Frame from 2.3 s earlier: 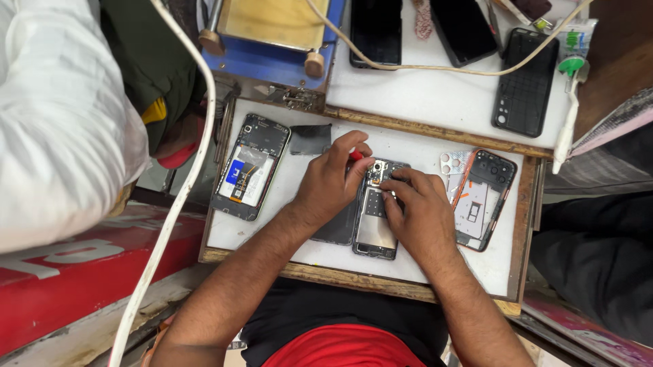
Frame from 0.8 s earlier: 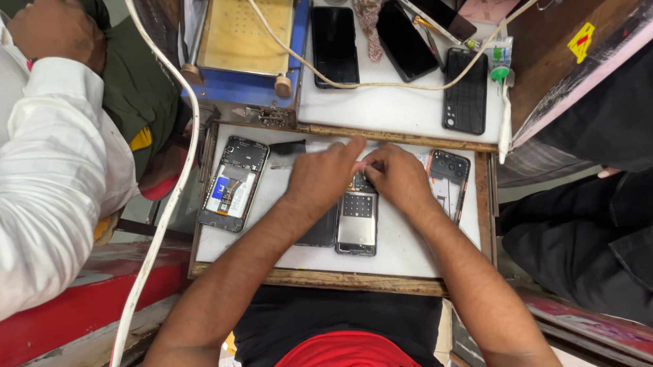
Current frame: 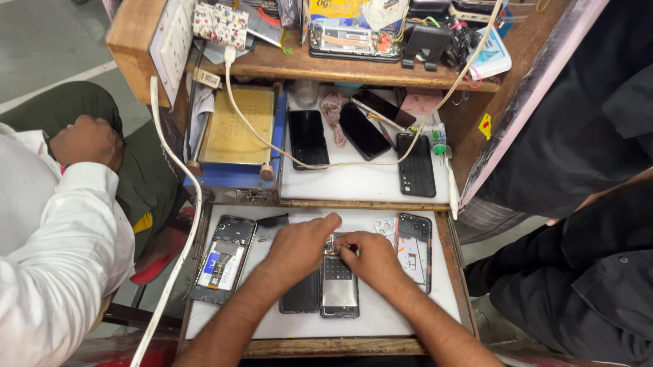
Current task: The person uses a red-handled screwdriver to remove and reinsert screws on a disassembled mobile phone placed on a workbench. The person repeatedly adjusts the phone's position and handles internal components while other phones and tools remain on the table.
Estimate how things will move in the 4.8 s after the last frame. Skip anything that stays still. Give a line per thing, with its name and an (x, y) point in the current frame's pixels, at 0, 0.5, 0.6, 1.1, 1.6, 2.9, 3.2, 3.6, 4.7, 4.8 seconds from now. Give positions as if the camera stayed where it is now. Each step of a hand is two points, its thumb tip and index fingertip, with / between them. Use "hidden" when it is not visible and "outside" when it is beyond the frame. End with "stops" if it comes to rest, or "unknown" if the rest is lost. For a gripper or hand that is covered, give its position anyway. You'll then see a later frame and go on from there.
red-handled screwdriver: hidden hidden hidden hidden hidden (286, 223) (284, 224) (283, 225) (311, 231) (315, 230)
left hand: (328, 238)/(327, 222) (324, 240)/(330, 223) (329, 237)/(324, 222) (329, 240)/(328, 226) (324, 239)/(322, 221) (297, 221)/(285, 203) (294, 222)/(284, 201) (292, 225)/(282, 198) (317, 235)/(311, 203) (322, 237)/(317, 206)
right hand: (338, 250)/(337, 244) (339, 247)/(337, 241) (339, 248)/(337, 242) (338, 250)/(336, 244) (340, 252)/(337, 244) (331, 251)/(328, 241) (307, 264)/(312, 258) (336, 240)/(329, 228) (349, 275)/(347, 257) (346, 281)/(344, 261)

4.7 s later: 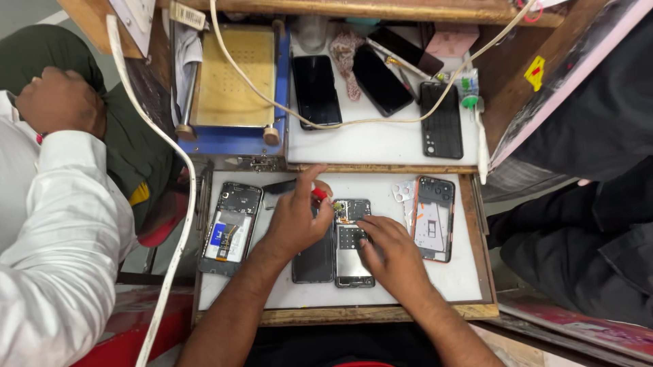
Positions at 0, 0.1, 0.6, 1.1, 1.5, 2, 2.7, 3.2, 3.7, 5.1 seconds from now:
red-handled screwdriver: (322, 196) (327, 194) (331, 193) hidden hidden hidden hidden hidden hidden (338, 190)
left hand: (329, 200)/(323, 165) (335, 201)/(330, 168) (337, 197)/(333, 168) (347, 211)/(357, 188) (355, 203)/(365, 182) (354, 200)/(357, 178) (355, 199)/(358, 175) (350, 203)/(358, 179) (354, 200)/(356, 177) (343, 197)/(342, 172)
right hand: (365, 242)/(362, 222) (361, 248)/(359, 227) (361, 251)/(358, 228) stops

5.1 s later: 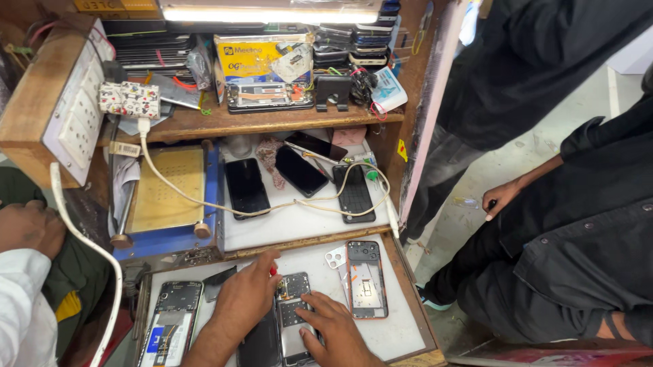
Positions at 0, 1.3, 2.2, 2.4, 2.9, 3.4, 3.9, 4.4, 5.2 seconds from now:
red-handled screwdriver: (274, 273) (242, 265) (244, 267) (246, 269) (246, 270) stops
left hand: (280, 279)/(275, 256) (256, 261)/(235, 241) (258, 266)/(239, 244) (258, 268)/(239, 245) (260, 271)/(241, 247) stops
right hand: (304, 334)/(299, 312) (316, 288)/(311, 278) (296, 285)/(292, 281) (293, 289)/(283, 281) (290, 283)/(287, 281) (288, 280)/(286, 280) (289, 279)/(286, 277) (285, 280)/(285, 278) (289, 288)/(287, 288)

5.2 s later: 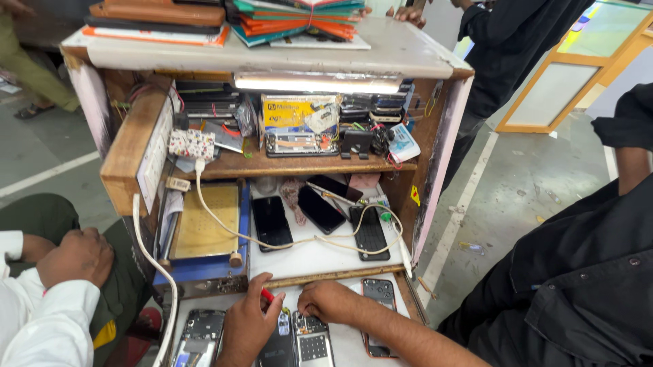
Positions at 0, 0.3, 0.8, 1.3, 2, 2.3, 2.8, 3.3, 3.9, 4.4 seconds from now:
red-handled screwdriver: (270, 298) (269, 294) (269, 300) (260, 308) (272, 295) (280, 289) (279, 290) hidden hidden hidden
left hand: (282, 299)/(268, 275) (282, 295)/(269, 270) (255, 289)/(250, 272) (250, 298)/(245, 279) (279, 304)/(271, 278) (288, 292)/(280, 266) (288, 294)/(280, 270) (294, 294)/(297, 278) (293, 295)/(291, 279) (294, 293)/(291, 275)
right hand: (309, 315)/(307, 315) (309, 311)/(306, 312) (305, 307)/(303, 306) (304, 310)/(299, 312) outside/(301, 343) outside/(299, 351) outside/(300, 354) outside/(300, 352) outside/(295, 350) outside/(297, 352)

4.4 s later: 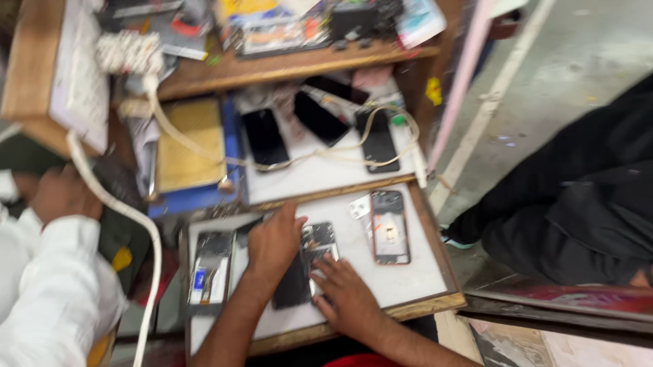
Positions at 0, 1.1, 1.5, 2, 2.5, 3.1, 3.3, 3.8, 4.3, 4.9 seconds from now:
red-handled screwdriver: hidden hidden (268, 229) (250, 248) (290, 228) (291, 220) (291, 221) hidden hidden hidden
left hand: (302, 221)/(297, 204) (297, 228)/(296, 208) (282, 227)/(263, 213) (263, 245)/(243, 228) (299, 229)/(288, 206) (299, 223)/(287, 200) (301, 223)/(290, 200) (305, 226)/(308, 206) (312, 220)/(307, 204) (306, 223)/(310, 203)
right hand: (316, 299)/(311, 274) (317, 245)/(313, 233) (302, 238)/(303, 232) (293, 263)/(288, 253) (325, 297)/(315, 282) stops

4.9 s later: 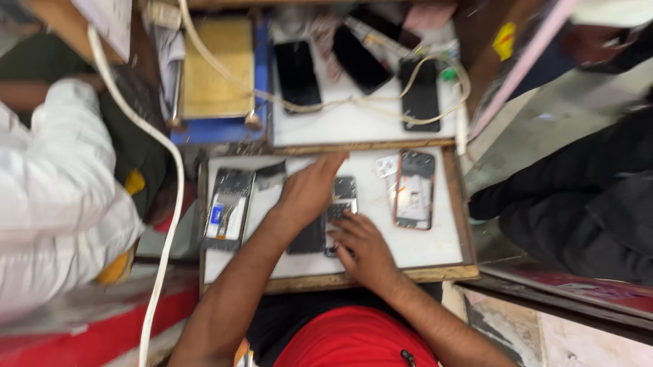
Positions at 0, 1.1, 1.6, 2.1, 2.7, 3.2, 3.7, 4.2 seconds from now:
left hand: (332, 173)/(340, 152) (334, 175)/(328, 163) (336, 175)/(336, 163) (335, 174)/(334, 159) (336, 173)/(334, 157) (333, 176)/(341, 150) stops
right hand: (339, 246)/(330, 234) (338, 248)/(330, 236) (347, 223)/(342, 215) (343, 183)/(342, 176) (342, 183)/(342, 175) (343, 188)/(341, 178) stops

